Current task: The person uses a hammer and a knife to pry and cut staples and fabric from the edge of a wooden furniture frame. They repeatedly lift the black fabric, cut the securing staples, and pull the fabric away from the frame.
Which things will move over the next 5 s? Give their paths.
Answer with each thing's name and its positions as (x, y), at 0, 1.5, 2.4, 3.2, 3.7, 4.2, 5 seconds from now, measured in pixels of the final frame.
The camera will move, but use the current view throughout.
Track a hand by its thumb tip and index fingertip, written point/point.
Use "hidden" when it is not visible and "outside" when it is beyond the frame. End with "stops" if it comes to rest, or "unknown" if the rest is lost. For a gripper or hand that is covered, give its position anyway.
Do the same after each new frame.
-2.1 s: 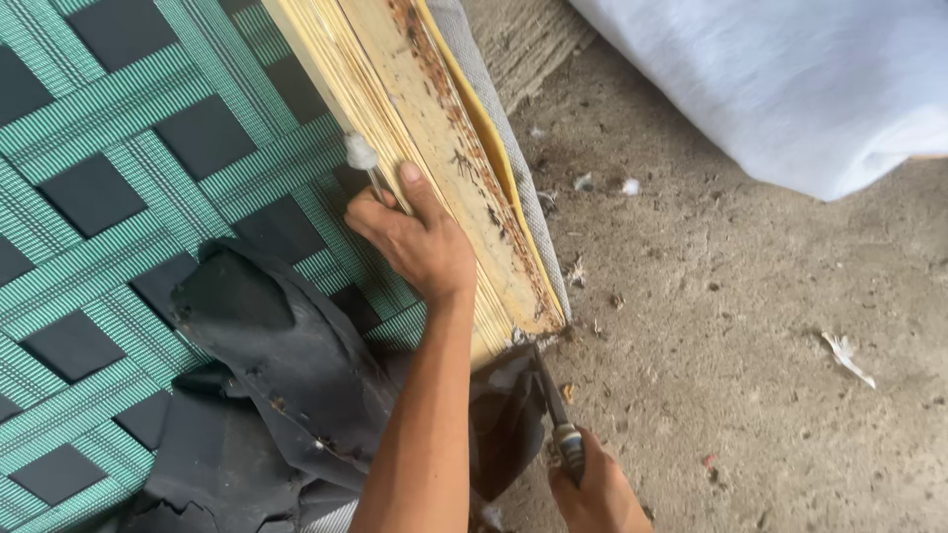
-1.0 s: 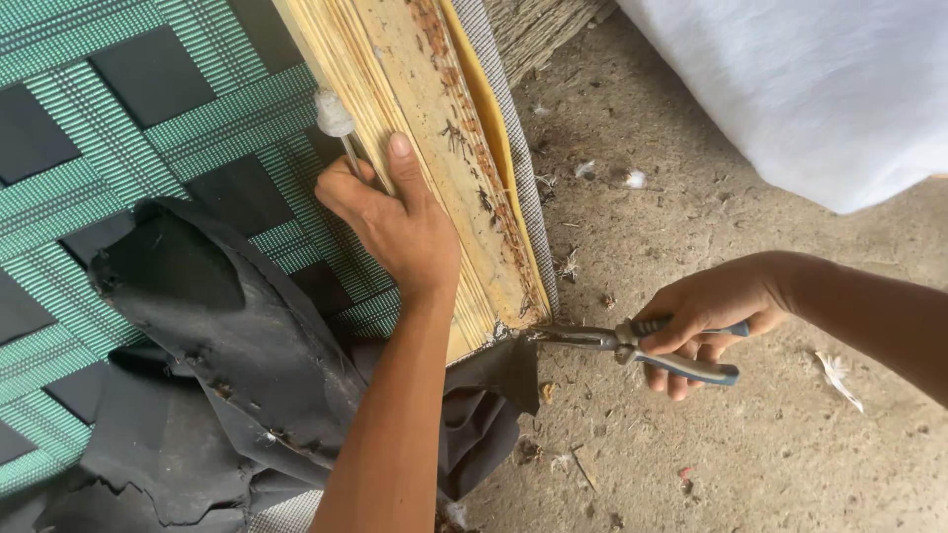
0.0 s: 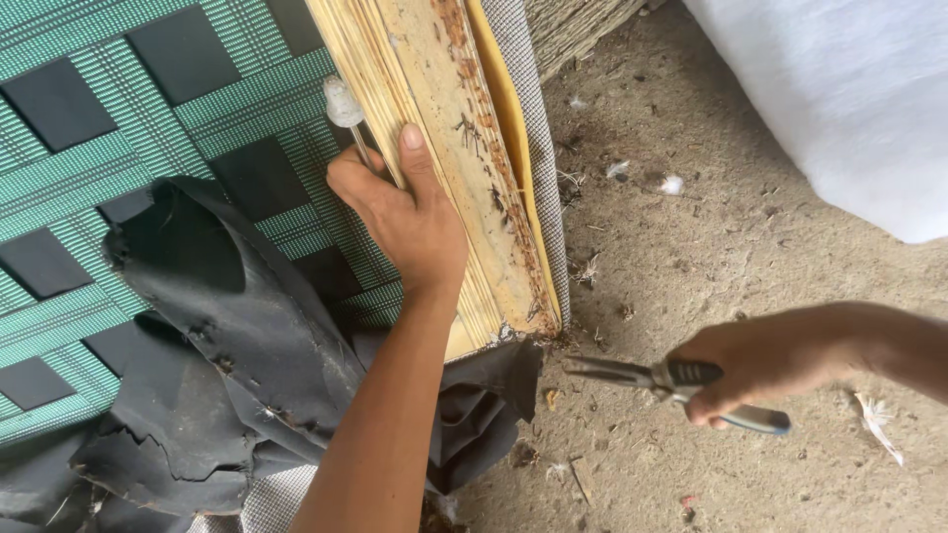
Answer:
blue-handled long-nose pliers: (667, 381) (629, 375) (567, 441) (574, 511) (610, 526) (655, 469) (636, 446)
thin metal pry tool with white knob: (361, 147) (362, 146) (361, 151) (500, 344) (493, 408) (378, 349) (493, 423)
torn black fabric: (252, 370) (252, 370) (252, 370) (252, 370) (253, 403) (250, 397) (266, 400)
left hand: (413, 132)/(387, 160) (413, 130)/(388, 159) (407, 130)/(377, 157) (523, 367)/(511, 346) (521, 407)/(542, 358) (426, 343)/(412, 324) (566, 421)/(529, 374)
right hand: (693, 419)/(702, 416) (639, 425)/(631, 409) (573, 467)/(564, 448) (588, 503)/(603, 526) outside/(608, 526) (647, 508)/(653, 516) (632, 494)/(623, 483)

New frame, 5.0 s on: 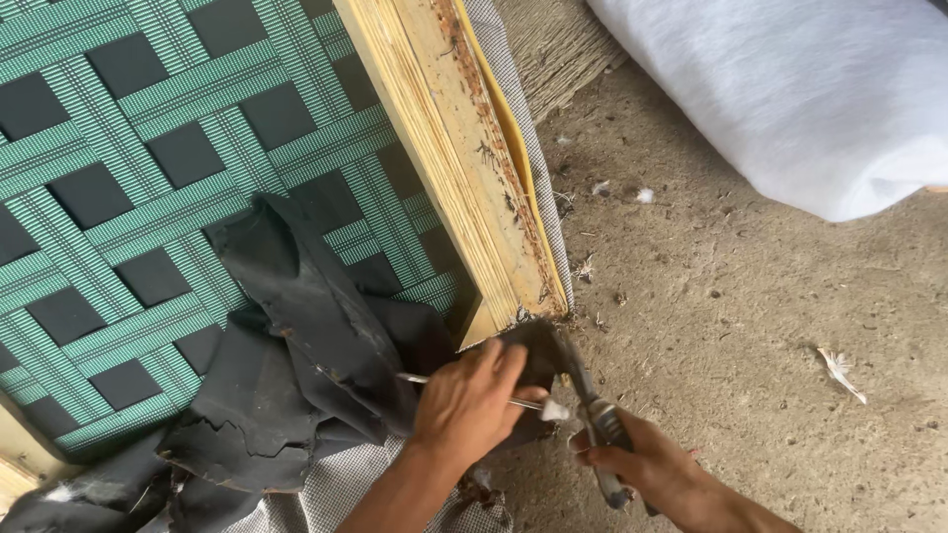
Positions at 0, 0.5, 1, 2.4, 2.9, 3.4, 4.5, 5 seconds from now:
blue-handled long-nose pliers: (595, 415) (616, 408) (602, 367) (553, 401) (623, 330) (580, 316) (598, 442) (564, 319)
thin metal pry tool with white knob: (481, 392) (490, 371) (506, 387) (518, 214) stops
torn black fabric: (304, 378) (298, 389) (299, 385) (304, 358) (289, 342) stops
left hand: (538, 391)/(511, 356) (494, 366)/(513, 355) (511, 384)/(523, 378) (529, 204)/(534, 199) (516, 203)/(537, 203) (510, 204)/(533, 200) (521, 197)/(531, 192) (517, 198)/(535, 198)
right hand: (590, 449)/(587, 447) (610, 448)/(617, 449) (607, 402)/(606, 397) (532, 417)/(539, 429) (644, 368)/(636, 357) (580, 348)/(603, 347) (621, 475)/(615, 463) (603, 323)/(592, 324)

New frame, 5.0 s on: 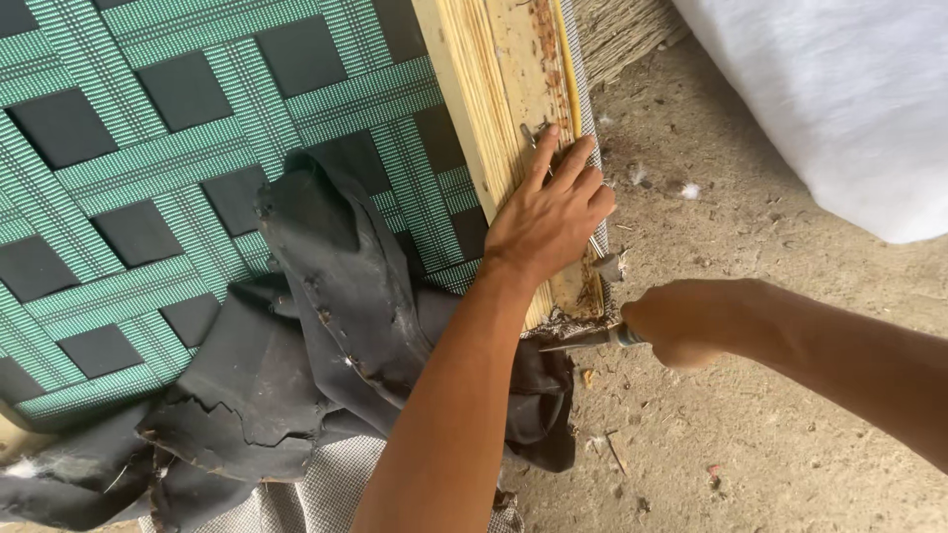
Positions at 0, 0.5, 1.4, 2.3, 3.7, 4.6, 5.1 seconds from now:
blue-handled long-nose pliers: (619, 335) (634, 471) (691, 411) (646, 402) outside (35, 482) outside
thin metal pry tool with white knob: (572, 209) (569, 213) (669, 486) hidden hidden hidden hidden
torn black fabric: (318, 355) (320, 367) (283, 420) (332, 371) (116, 529) (117, 517) outside
left hand: (573, 199)/(591, 199) (570, 212)/(594, 206) (613, 491)/(604, 465) (85, 525)/(84, 532) outside/(220, 521) outside/(190, 529) outside/(227, 517)
right hand: (667, 343)/(649, 340) (659, 513)/(643, 501) (700, 452)/(690, 414) (612, 403)/(607, 383) outside/(25, 522) (48, 492)/(78, 470) outside

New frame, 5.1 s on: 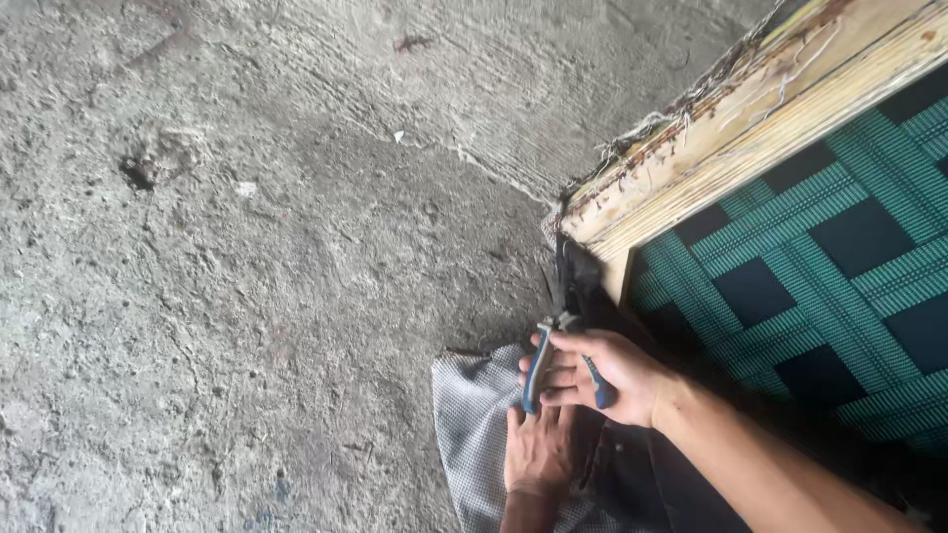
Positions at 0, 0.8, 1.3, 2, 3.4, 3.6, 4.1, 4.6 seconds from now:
blue-handled long-nose pliers: (560, 326) (599, 345) (595, 332) (610, 318) (657, 378) (651, 383) (789, 517) outside
torn black fabric: (726, 481) (763, 478) (756, 486) (746, 490) outside outside (832, 503) (832, 503)
left hand: (563, 436)/(564, 409) (601, 435)/(574, 411) (590, 428)/(568, 410) (583, 430)/(563, 403) (558, 401)/(548, 366) (564, 409)/(547, 375) (580, 417)/(584, 366) (609, 483)/(614, 402)
right hand: (553, 334)/(532, 347) (589, 359)/(586, 374) (575, 350)/(583, 366) (592, 366)/(602, 392) (647, 392)/(646, 417) (636, 389)/(652, 414) outside outside

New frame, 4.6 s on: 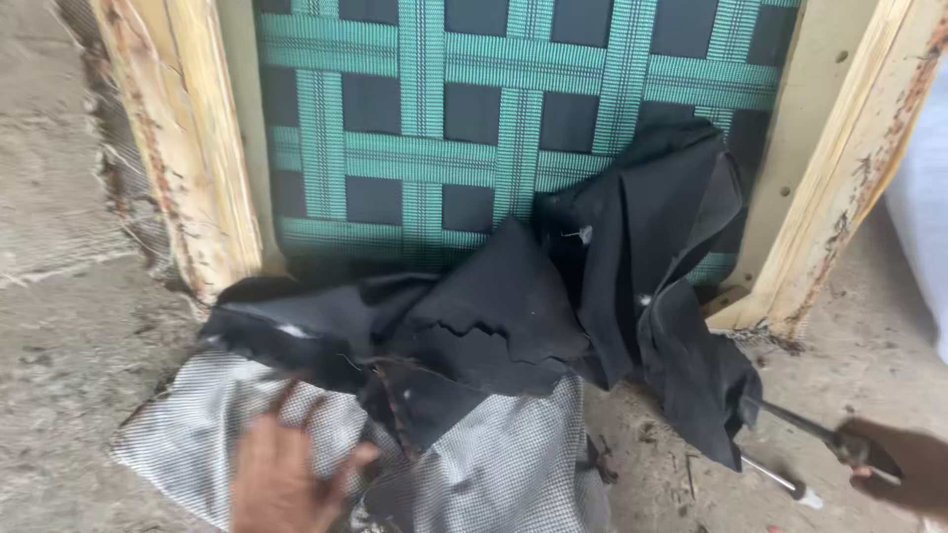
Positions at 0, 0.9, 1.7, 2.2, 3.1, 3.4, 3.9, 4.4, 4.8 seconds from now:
blue-handled long-nose pliers: (847, 446) (804, 492) (856, 521) (827, 467) (890, 401) (905, 384) (916, 398) (885, 425) (887, 414)
thin metal pry tool with white knob: (773, 475) (769, 477) (775, 497) (774, 451) (823, 383) (847, 367) (857, 381) (818, 404) (821, 397)
torn black fabric: (518, 318) (616, 175) (603, 218) (618, 228) (668, 214) (606, 210) (619, 208) (646, 195) (602, 205)
left hand: (369, 447)/(314, 395) (566, 56)/outside (742, 82)/(730, 63) (758, 405)/(796, 388) (852, 281)/(839, 237) (745, 328)/(743, 299) (803, 341)/(843, 309) (878, 292)/(872, 276) (783, 265)/(784, 257)
right hand: (840, 502)/(834, 467) (782, 499)/(813, 460) (826, 524)/(825, 519) (799, 492)/(798, 497) (859, 420)/(842, 407) (873, 399)/(864, 388) (878, 413)/(871, 404) (853, 445)/(849, 440) (851, 429)/(845, 423)

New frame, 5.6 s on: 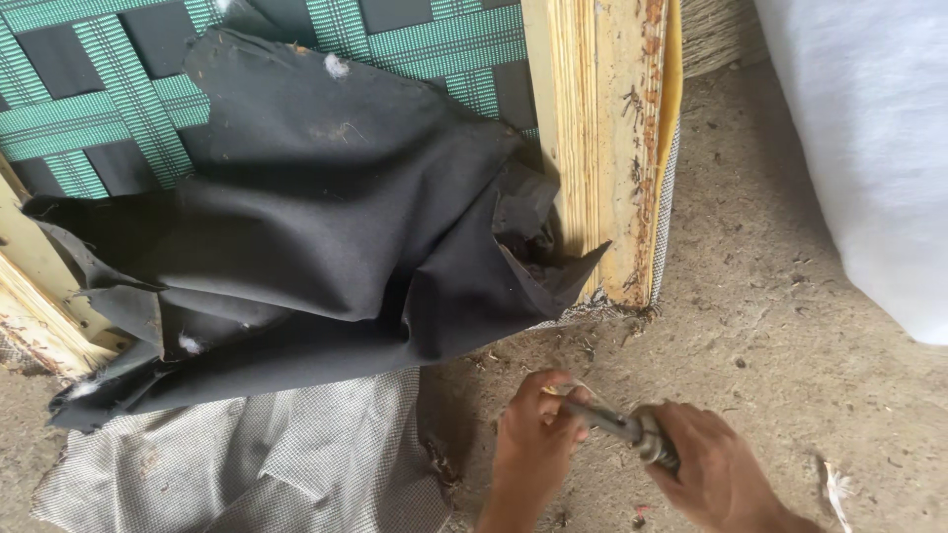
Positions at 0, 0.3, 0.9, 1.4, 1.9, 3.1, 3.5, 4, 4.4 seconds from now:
blue-handled long-nose pliers: (644, 434) (676, 444) (729, 404) (746, 378) stops
thin metal pry tool with white knob: (607, 415) (620, 417) (632, 406) (639, 373) (632, 365) (627, 359) (588, 316) (650, 335) (645, 335)
torn black fabric: (318, 237) (318, 237) (318, 237) (337, 236) (336, 231) (344, 223) (339, 218) (353, 215) (356, 215)
left hand: (570, 392)/(569, 381) (588, 361)/(604, 367) (608, 367)/(620, 372) (583, 319)/(535, 266) (544, 271)/(530, 287) (556, 272)/(533, 289) (547, 273)/(527, 292) (522, 292)/(514, 302) (522, 293)/(516, 303)
right hand: (641, 445)/(642, 432) (651, 474)/(659, 474) (696, 430)/(713, 383) (652, 385)/(636, 362) (644, 382)/(633, 356) (642, 363)/(621, 379) (595, 335)/(602, 340) (663, 335)/(667, 365) (657, 338)/(662, 370)

